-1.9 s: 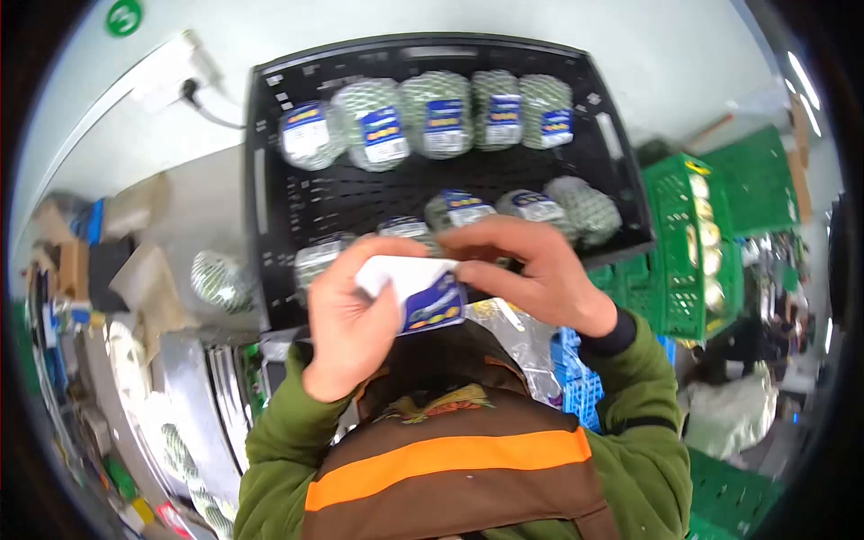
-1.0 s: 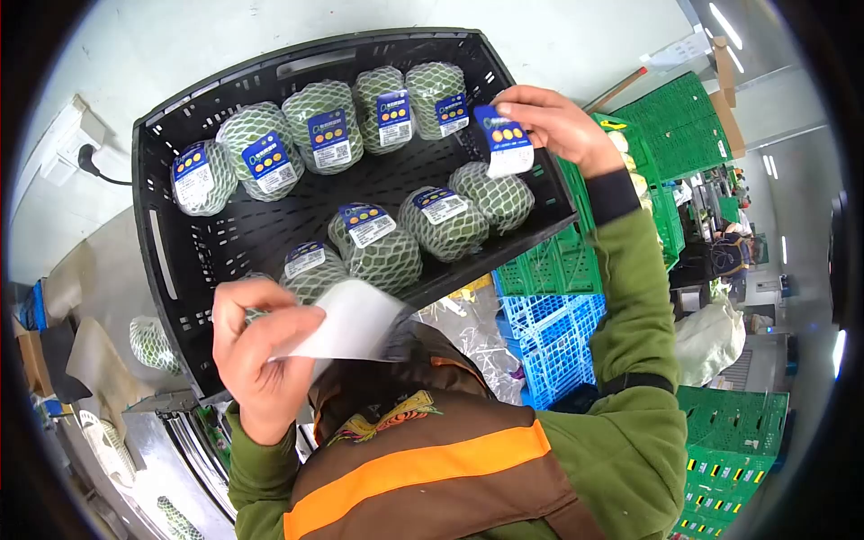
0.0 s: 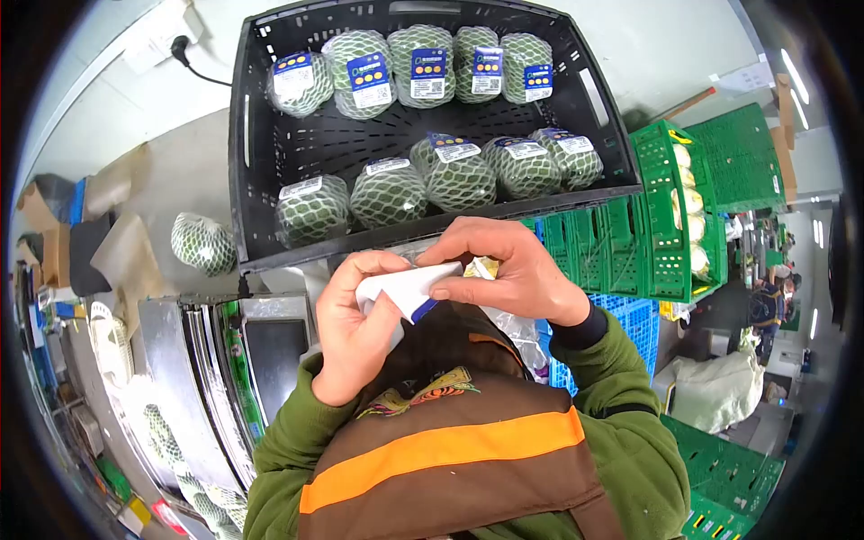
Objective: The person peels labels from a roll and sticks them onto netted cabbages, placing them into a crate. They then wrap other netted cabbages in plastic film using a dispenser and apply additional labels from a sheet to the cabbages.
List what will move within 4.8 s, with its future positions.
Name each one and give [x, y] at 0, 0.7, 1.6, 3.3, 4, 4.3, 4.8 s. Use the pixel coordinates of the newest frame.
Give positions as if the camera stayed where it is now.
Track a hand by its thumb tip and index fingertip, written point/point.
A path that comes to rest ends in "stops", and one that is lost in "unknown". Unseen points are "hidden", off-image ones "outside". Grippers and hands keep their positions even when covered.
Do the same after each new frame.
white backing strip with blue labels: [405, 290] [442, 255] [445, 241] [439, 231] stops
sheet of small green QR stickers: hidden hidden hidden hidden [84, 219] [141, 149] [388, 153]
left hand: [400, 286]/[399, 265] [480, 249]/[473, 249] [417, 281]/[391, 256] unknown
right hand: [441, 299]/[428, 266] [499, 238]/[503, 213] [492, 200]/[490, 198] unknown

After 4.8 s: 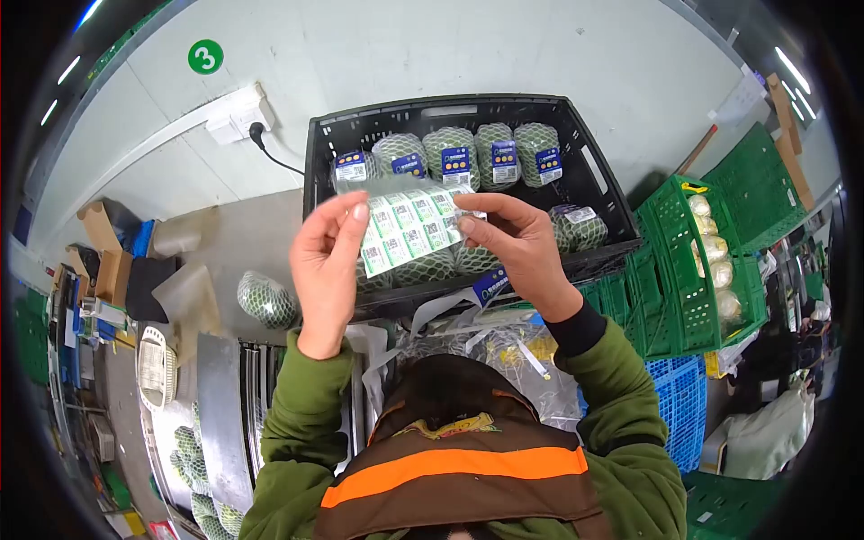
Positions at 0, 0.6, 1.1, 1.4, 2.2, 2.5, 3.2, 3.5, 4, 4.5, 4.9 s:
sheet of small green QR stickers: [409, 223] [454, 244] [457, 230] [459, 208] [365, 173] [365, 178] [366, 173] stops
left hand: [367, 220]/[347, 184] [409, 238]/[411, 217] [434, 169]/[435, 161] [446, 153]/[451, 146] [338, 137]/[341, 138] [330, 135]/[334, 142] [335, 136]/[336, 139] [336, 134]/[337, 135] [341, 139]/[341, 141] [345, 143]/[347, 143] [352, 145]/[353, 145]
right hand: [465, 229]/[458, 205] [497, 245]/[502, 230] [525, 215]/[517, 219] [519, 197]/[523, 181] [550, 171]/[556, 176] [550, 191]/[561, 194] [558, 203]/[573, 194] [512, 201]/[517, 201] [511, 214]/[513, 209] [516, 221]/[517, 214] [532, 210]/[535, 208]

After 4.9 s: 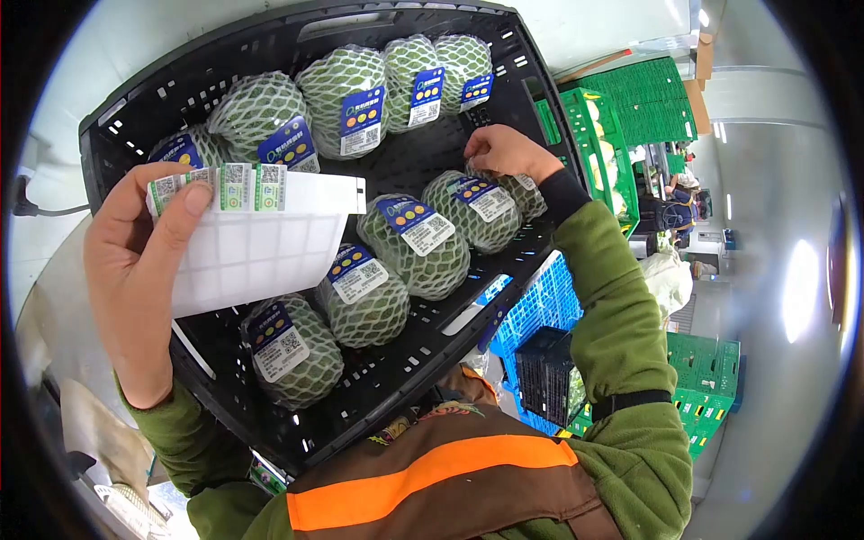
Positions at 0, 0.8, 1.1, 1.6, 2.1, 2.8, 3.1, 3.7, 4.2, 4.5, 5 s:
sheet of small green QR stickers: [257, 236] [258, 258] [210, 190] [194, 199] [204, 198] [213, 218] [174, 200] [209, 246] [171, 237] [174, 239] [210, 205]
left hand: [194, 189]/[189, 178] [222, 207]/[222, 205] [126, 176]/[123, 160] [101, 187]/[77, 158] [111, 235]/[87, 174] [98, 222]/[78, 187] [120, 185]/[132, 166] [153, 187]/[179, 191] [81, 186]/[113, 191] [82, 182]/[109, 172] [132, 184]/[152, 177]
right hand: [471, 168]/[469, 160] [290, 216]/[281, 184] [394, 145]/[396, 137] [387, 190]/[402, 198] [387, 199]/[411, 174] [327, 256]/[339, 225] [365, 138]/[371, 134] [222, 171]/[196, 162] [242, 306]/[263, 303] [248, 322]/[270, 313] [327, 343]/[331, 313]

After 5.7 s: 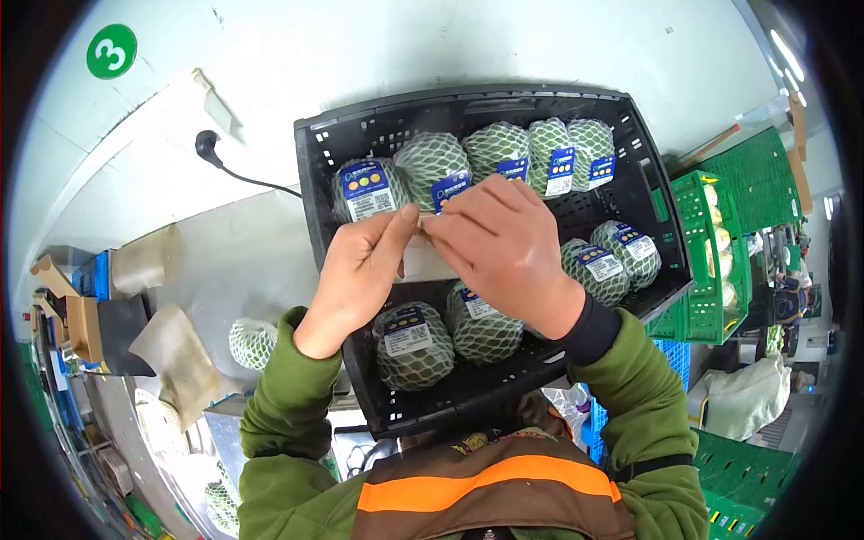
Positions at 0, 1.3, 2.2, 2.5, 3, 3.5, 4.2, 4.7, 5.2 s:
sheet of small green QR stickers: [425, 250] [415, 318] [405, 402] [437, 284] [469, 276] [489, 326] [490, 332] [469, 354] [462, 491]
left hand: [410, 214]/[418, 234] [418, 318]/[414, 319] [226, 222]/[294, 274] [291, 257]/[356, 217] [424, 318]/[390, 273] [440, 338]/[438, 327] [446, 290]/[434, 283] [412, 364]/[403, 362] [437, 538]/[432, 531]
right hand: [446, 237]/[442, 229] [372, 162]/[386, 165] [529, 321]/[449, 321] [530, 317]/[504, 298] [535, 322]/[526, 282] [545, 313]/[547, 297] [537, 265]/[526, 241] [526, 203]/[515, 194] [434, 184]/[431, 182]

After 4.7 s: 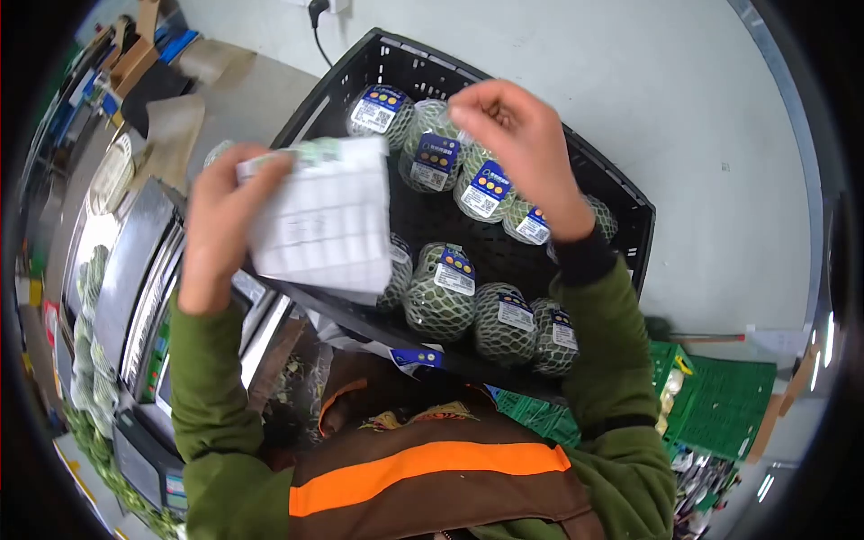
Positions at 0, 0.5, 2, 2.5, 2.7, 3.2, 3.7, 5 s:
sheet of small green QR stickers: [324, 216] [235, 360] [433, 408] [428, 401] [431, 402] [431, 408] hidden [442, 419]
left hand: [281, 165]/[280, 173] [177, 378]/[180, 372] [417, 435]/[411, 428] [411, 418]/[411, 419] [417, 426]/[416, 426] [417, 429]/[416, 431] unknown
right hand: [451, 129]/[450, 120] [428, 132]/[427, 130] [451, 421]/[438, 407] [553, 303]/[550, 295] [562, 208]/[561, 202] [547, 199]/[549, 195] [551, 198]/[544, 170] [574, 230]/[567, 222]

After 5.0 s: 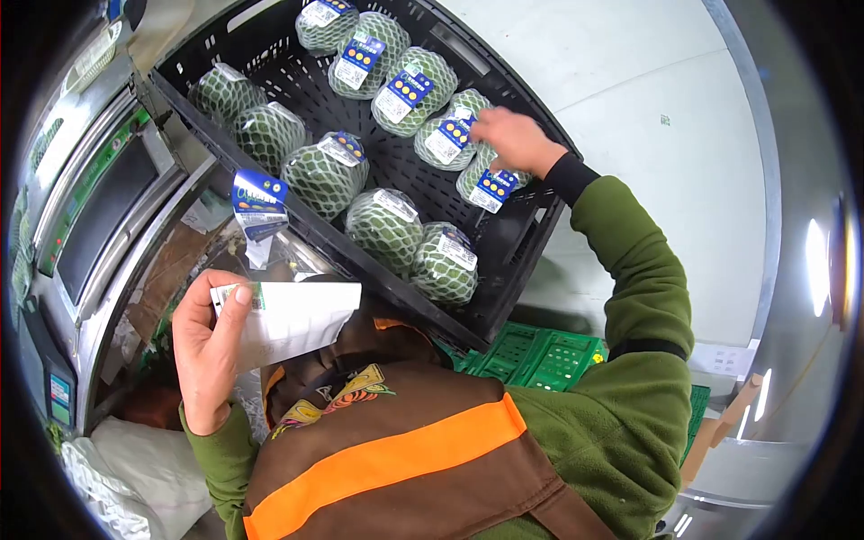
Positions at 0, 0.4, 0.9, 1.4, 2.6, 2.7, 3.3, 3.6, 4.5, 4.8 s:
sheet of small green QR stickers: [294, 320] [212, 229] [87, 118] [145, 19] [130, 50] stops
unlabelled netted cabbage in film: [179, 57] [179, 57] [179, 57] [179, 57] outside outside [286, 27] [279, 20] [294, 50] [296, 45]
left hand: [245, 288]/[247, 296] [132, 178]/[150, 182] unknown
right hand: [487, 153]/[481, 142] [455, 85]/[454, 85] [79, 67]/[93, 60] outside/[168, 7] outside outside [320, 7]/[326, 31] [314, 8]/[321, 27] [331, 36]/[329, 63] [336, 21]/[333, 60]

